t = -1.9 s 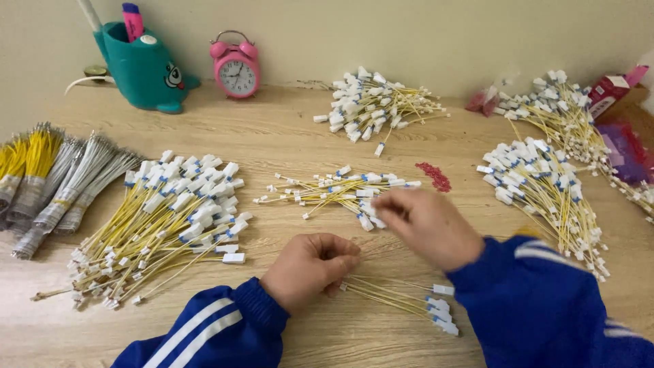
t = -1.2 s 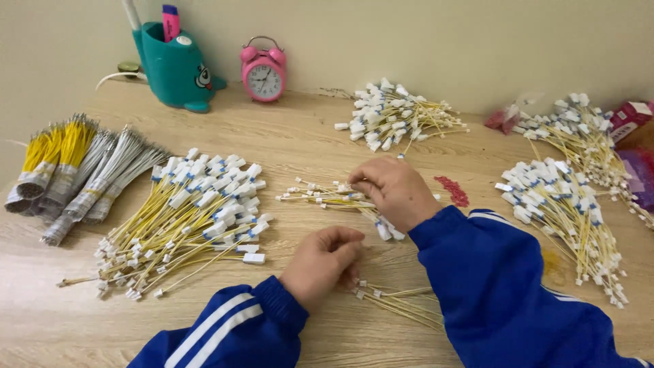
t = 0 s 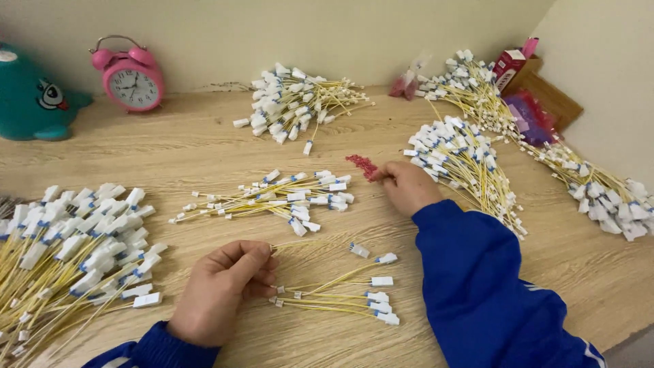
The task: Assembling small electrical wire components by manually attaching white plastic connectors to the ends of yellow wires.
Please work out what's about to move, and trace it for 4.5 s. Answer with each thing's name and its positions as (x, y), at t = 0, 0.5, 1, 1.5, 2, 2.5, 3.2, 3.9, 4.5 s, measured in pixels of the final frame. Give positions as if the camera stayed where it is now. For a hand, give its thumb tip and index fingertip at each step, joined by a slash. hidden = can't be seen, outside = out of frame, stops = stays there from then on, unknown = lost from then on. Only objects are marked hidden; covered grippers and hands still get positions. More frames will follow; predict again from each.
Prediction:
yellow wire with white connector: (317, 243) (317, 244) (318, 244) (318, 245) (318, 247) (305, 249) (298, 251) stops
left hand: (266, 250)/(271, 257) (266, 250)/(271, 261) (267, 250)/(271, 260) (267, 251)/(272, 259) (270, 254)/(269, 257) (273, 256)/(268, 255) (272, 248)/(271, 244) (271, 247)/(267, 238) (275, 252)/(271, 238)
right hand: (387, 180)/(373, 180) (386, 179)/(375, 180) (382, 184)/(370, 181) (371, 192)/(372, 188) (375, 185)/(373, 188) (327, 220)/(321, 216) (289, 249)/(274, 248) (278, 248)/(269, 248) (275, 254)/(266, 248)

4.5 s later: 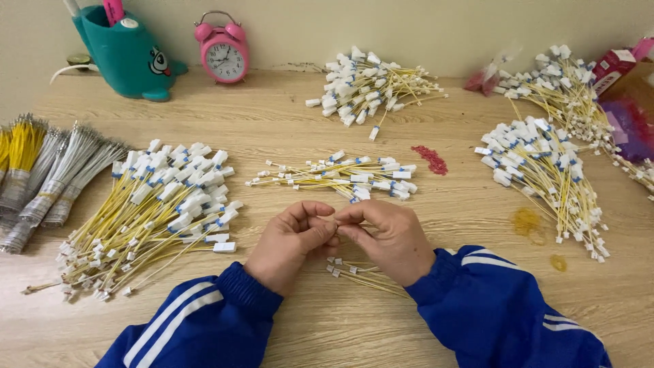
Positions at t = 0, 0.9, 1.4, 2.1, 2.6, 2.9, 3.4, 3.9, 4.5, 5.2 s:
yellow wire with white connector: (366, 226) (369, 226) (367, 228) (368, 230) (383, 255) stops
yellow wire with white connector: hidden hidden hidden hidden hidden hidden (309, 176) (348, 210) (369, 221) (371, 223)
left hand: (336, 225)/(333, 212) (335, 222)/(331, 208) (333, 224)/(330, 209) (338, 228)/(336, 212) (341, 240)/(354, 234) (342, 241)/(354, 233) (337, 225)/(341, 210) (320, 209)/(325, 201) (321, 215)/(324, 207) (324, 219)/(327, 212)
right hand: (340, 226)/(334, 219) (343, 227)/(339, 215) (345, 225)/(334, 211) (346, 231)/(343, 227) (372, 223)/(363, 222) (354, 173)/(353, 171) (348, 174)/(352, 180) (372, 216)/(378, 217) (465, 184)/(453, 175) (459, 183)/(454, 181)

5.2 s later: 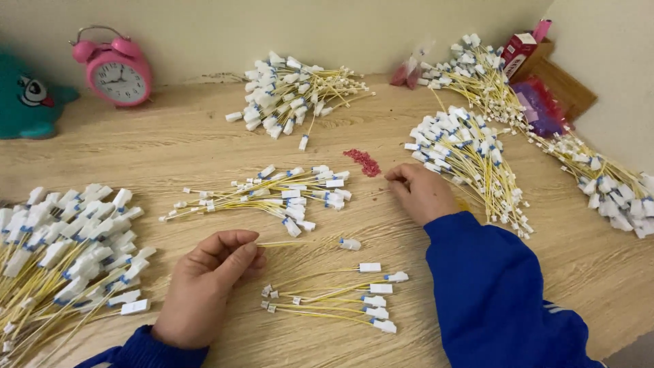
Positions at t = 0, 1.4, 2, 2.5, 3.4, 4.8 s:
yellow wire with white connector: (305, 243) (301, 237) (286, 243) (287, 245) (291, 254) (321, 276)
left hand: (251, 249)/(255, 239) (257, 243)/(260, 233) (258, 244)/(254, 228) (262, 250)/(258, 232) (255, 252)/(252, 231) (277, 273)/(285, 267)
right hand: (392, 183)/(388, 180) (325, 229)/(319, 230) (263, 248)/(247, 242) (264, 250)/(251, 236) (262, 256)/(255, 256) (302, 237)/(303, 239)

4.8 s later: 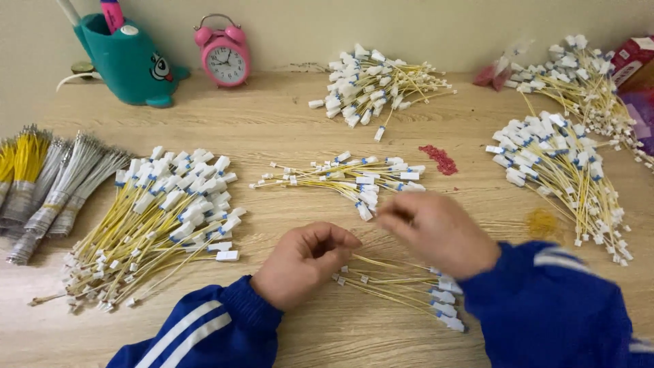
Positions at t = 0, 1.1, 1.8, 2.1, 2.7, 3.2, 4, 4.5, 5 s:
yellow wire with white connector: hidden hidden (311, 159) (313, 156) (345, 218) (373, 226) (379, 225) (369, 225) (363, 218)
left hand: (349, 251)/(357, 247) (345, 246)/(351, 241) (346, 247)/(354, 241) (336, 229)/(341, 218) (325, 219)/(333, 218) (322, 222)/(327, 220) (328, 226)/(333, 224) (331, 224)/(337, 217) (328, 218)/(334, 215)
right hand: (377, 222)/(376, 224) (408, 176)/(407, 174) (335, 156)/(340, 155) (340, 144)/(341, 144) (348, 214)/(353, 215) (461, 188)/(463, 189) (445, 182)/(450, 183) (378, 212)/(374, 202) (343, 218)/(339, 211)

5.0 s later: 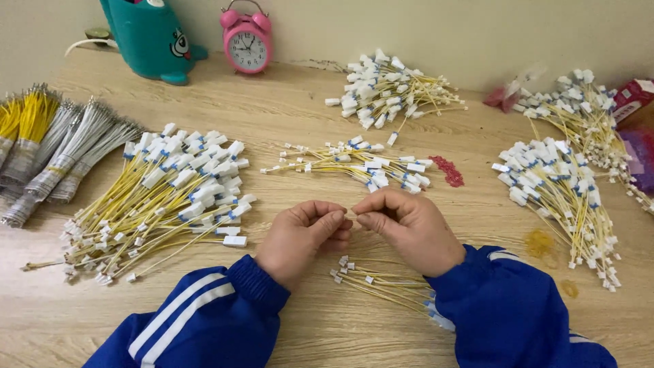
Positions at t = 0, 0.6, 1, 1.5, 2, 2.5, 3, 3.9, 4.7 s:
yellow wire with white connector: (378, 218) (373, 219) (380, 221) (383, 224) (383, 221) (382, 225) (390, 225) (399, 256) (399, 256)
left hand: (340, 214)/(344, 212) (339, 210)/(334, 202) (343, 216)/(338, 204) (343, 215)/(341, 206) (338, 214)/(336, 200) (340, 215)/(339, 202) (346, 225)/(343, 200) (359, 232)/(360, 216) (356, 236)/(363, 236)
right hand: (359, 215)/(355, 208) (356, 223)/(350, 207) (357, 222)/(350, 200) (356, 223)/(346, 206) (354, 222)/(352, 200) (349, 226)/(347, 201) (358, 226)/(354, 200) (365, 236)/(351, 212) (345, 151)/(350, 151)

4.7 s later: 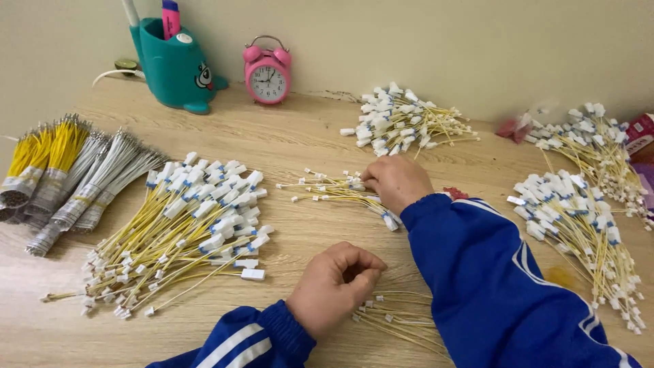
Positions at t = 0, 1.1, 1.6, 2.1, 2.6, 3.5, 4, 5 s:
yellow wire with white connector: (342, 183) (405, 255) (401, 252) (401, 257) (404, 261) (380, 255) (383, 259) (378, 260)
left hand: (376, 272)/(382, 272) (356, 247)/(358, 248) (354, 249)/(348, 252) (354, 252)/(352, 243) (355, 252)/(356, 248) (368, 248)/(374, 256) (368, 254)/(371, 257) (364, 252)/(365, 258)
right hand: (361, 181)/(365, 181) (453, 233)/(447, 223) (445, 225)/(439, 221) (452, 217)/(449, 221) (442, 220)/(439, 223) (380, 246)/(380, 249) (382, 252)/(378, 252) (376, 255)/(372, 249)

